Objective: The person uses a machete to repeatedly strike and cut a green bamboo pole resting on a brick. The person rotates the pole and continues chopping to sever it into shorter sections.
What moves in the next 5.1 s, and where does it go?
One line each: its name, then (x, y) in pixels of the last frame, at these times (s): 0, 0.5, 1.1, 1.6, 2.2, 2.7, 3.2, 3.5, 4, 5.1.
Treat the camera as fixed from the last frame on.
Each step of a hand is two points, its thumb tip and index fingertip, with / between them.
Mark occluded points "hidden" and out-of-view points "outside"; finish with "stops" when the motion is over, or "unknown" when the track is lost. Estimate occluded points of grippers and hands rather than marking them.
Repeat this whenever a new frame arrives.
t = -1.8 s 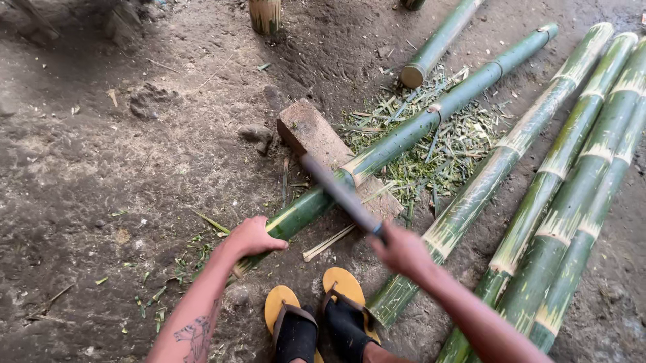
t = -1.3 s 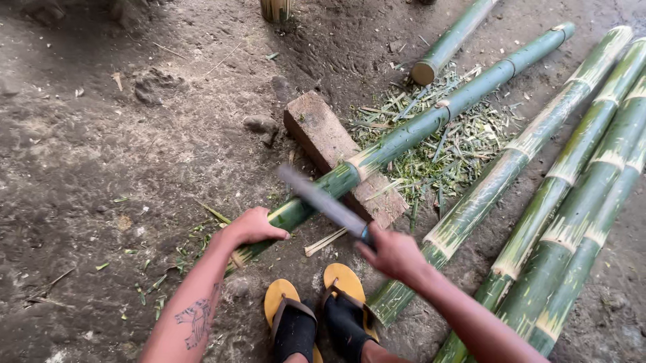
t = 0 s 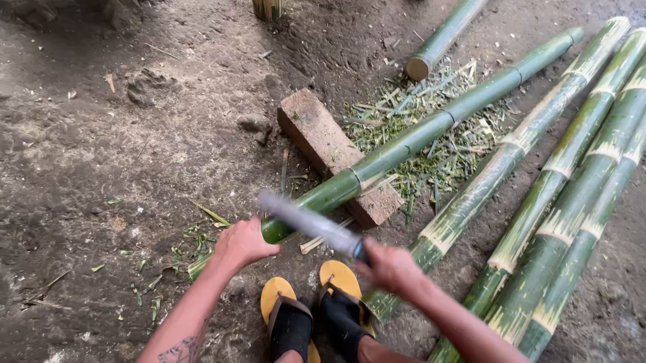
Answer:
machete: (320, 230) (314, 232) (373, 171) (426, 155) (386, 172) (379, 178) (339, 201) (417, 163) (397, 167) (395, 174)
green bamboo pole: (392, 153) (394, 150) (394, 147) (400, 145) (402, 151) (403, 150) (403, 155) (407, 152) (407, 153) (403, 145)
left hand: (274, 249)/(257, 234) (273, 249)/(256, 244) (280, 243)/(263, 229) (281, 248)/(262, 226) (283, 250)/(261, 234) (284, 250)/(264, 236) (285, 250)/(262, 228) (286, 250)/(263, 232) (286, 250)/(264, 242) (279, 237)/(257, 221)
right hand: (355, 260)/(371, 249) (355, 263)/(366, 251) (382, 212)/(397, 206) (424, 185)/(439, 191) (392, 210)/(407, 215) (389, 214)/(399, 219) (363, 238)/(379, 230) (420, 195)/(429, 204) (398, 205)/(414, 208) (405, 216)/(419, 220)

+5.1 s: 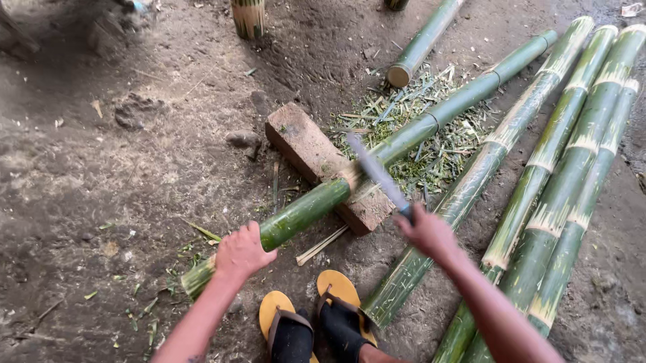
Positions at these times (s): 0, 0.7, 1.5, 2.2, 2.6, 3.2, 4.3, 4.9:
machete: (384, 179) (391, 206) (384, 209) (376, 195) (348, 199) (362, 178) (309, 227) (329, 196)
green bamboo pole: (389, 151) (380, 136) (363, 164) (347, 176) (345, 192) (339, 201) (331, 201) (331, 202)
left hand: (274, 251)/(251, 236) (310, 210)/(293, 182) (282, 260)/(273, 238) (311, 230)/(292, 205) (303, 256)/(284, 237) (292, 277)/(270, 255) (282, 273)/(261, 252) (284, 276)/(263, 254)
right hand: (396, 220)/(411, 223) (391, 249)/(395, 257) (380, 254)/(389, 247) (384, 250)/(395, 241) (379, 232)/(385, 223) (387, 208)/(391, 212) (348, 252)/(354, 247) (362, 224)/(370, 218)

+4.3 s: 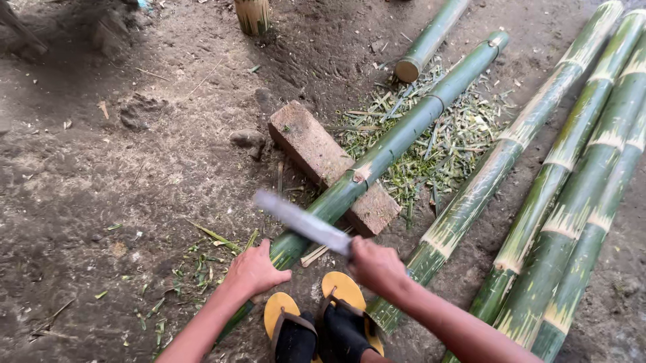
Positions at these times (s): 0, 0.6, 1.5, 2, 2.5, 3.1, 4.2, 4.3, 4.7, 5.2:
machete: (314, 228) (335, 196) (321, 214) (369, 174) (385, 175) (327, 214) (319, 230) (347, 198) (332, 215) (398, 170)
left hand: (287, 275)/(265, 252) (288, 278)/(268, 254) (290, 281)/(270, 258) (311, 258)/(287, 232) (301, 258)/(282, 235) (302, 260)/(281, 235) (303, 263)/(283, 237) (304, 266)/(283, 241) (304, 263)/(284, 239) (304, 268)/(290, 245)
right hand: (353, 254)/(360, 248) (368, 225)/(376, 218) (366, 233)/(370, 232) (392, 212)/(398, 215) (408, 214)/(412, 214) (368, 240)/(374, 237) (367, 248)/(371, 245) (386, 225)/(389, 230) (375, 246)/(381, 236) (414, 206)/(429, 204)

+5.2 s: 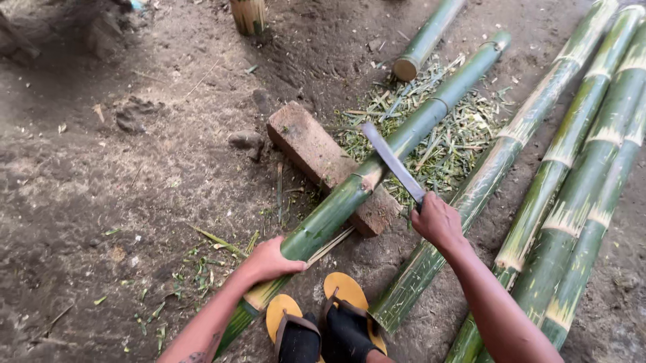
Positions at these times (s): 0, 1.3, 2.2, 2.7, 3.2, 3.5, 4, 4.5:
machete: (398, 169) (332, 220) (396, 165) (407, 164) (389, 169) (337, 208) (370, 184) (392, 166)
left hand: (305, 270)/(290, 246) (303, 276)/(286, 251) (303, 276)/(296, 263) (300, 275)/(279, 249) (298, 271)/(279, 248) (297, 272)/(280, 248) (295, 268)/(284, 248) (293, 265)/(285, 246)
right hand: (414, 205)/(428, 202) (378, 240)/(383, 243) (407, 209)/(418, 213) (418, 202)/(426, 209) (406, 209)/(415, 211) (379, 240)/(388, 235) (395, 214)/(404, 216) (408, 207)/(415, 209)

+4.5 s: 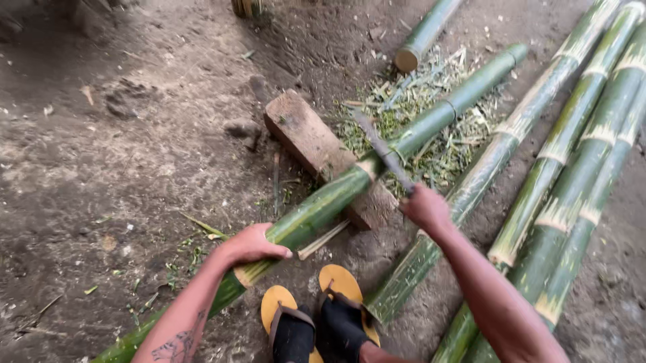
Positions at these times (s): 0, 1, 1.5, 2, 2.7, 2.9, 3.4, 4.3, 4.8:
machete: (389, 158) (352, 193) (362, 188) (345, 193) (378, 172) (366, 180) (345, 191) (326, 227) (330, 224)
green bamboo pole: (344, 190) (350, 198) (351, 197) (352, 194) (350, 194) (346, 192) (349, 191) (356, 199) (355, 199)
left hand: (288, 256)/(279, 236) (291, 266)/(273, 242) (297, 263)/(276, 237) (295, 261)/(277, 236) (289, 261)/(275, 238) (289, 258)/(275, 235) (292, 256)/(279, 233) (303, 267)/(281, 244) (298, 268)/(277, 246)
right hand: (403, 200)/(411, 202) (380, 237)/(387, 234) (386, 227)/(396, 222) (386, 233)/(389, 233) (400, 211)/(406, 214) (396, 215)/(400, 215) (386, 226)/(389, 225) (375, 248)/(382, 243) (380, 243)/(384, 242)

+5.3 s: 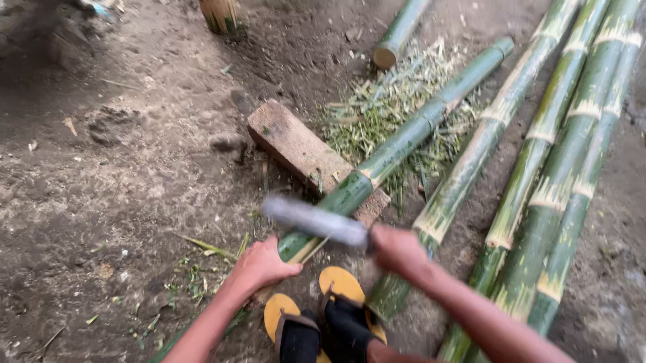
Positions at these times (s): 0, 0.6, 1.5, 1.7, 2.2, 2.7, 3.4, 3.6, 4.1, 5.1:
machete: (325, 224) (388, 160) (333, 210) (369, 175) (381, 165) (391, 158) (404, 155) (359, 190) (334, 206) (332, 211)
left hand: (298, 271)/(273, 251) (297, 264)/(280, 246) (297, 270)/(276, 250) (295, 273)/(273, 249) (295, 270)/(276, 247) (296, 267)/(281, 249) (299, 278)/(282, 261) (299, 276)/(279, 253) stops
right hand: (375, 243)/(379, 236) (401, 197)/(409, 197) (370, 252)/(378, 241) (394, 207)/(402, 210) (405, 201)/(409, 206) (410, 198)/(419, 202) (417, 190)/(423, 199) (394, 228)/(398, 226) (380, 232)/(383, 235) (378, 241)/(382, 237)

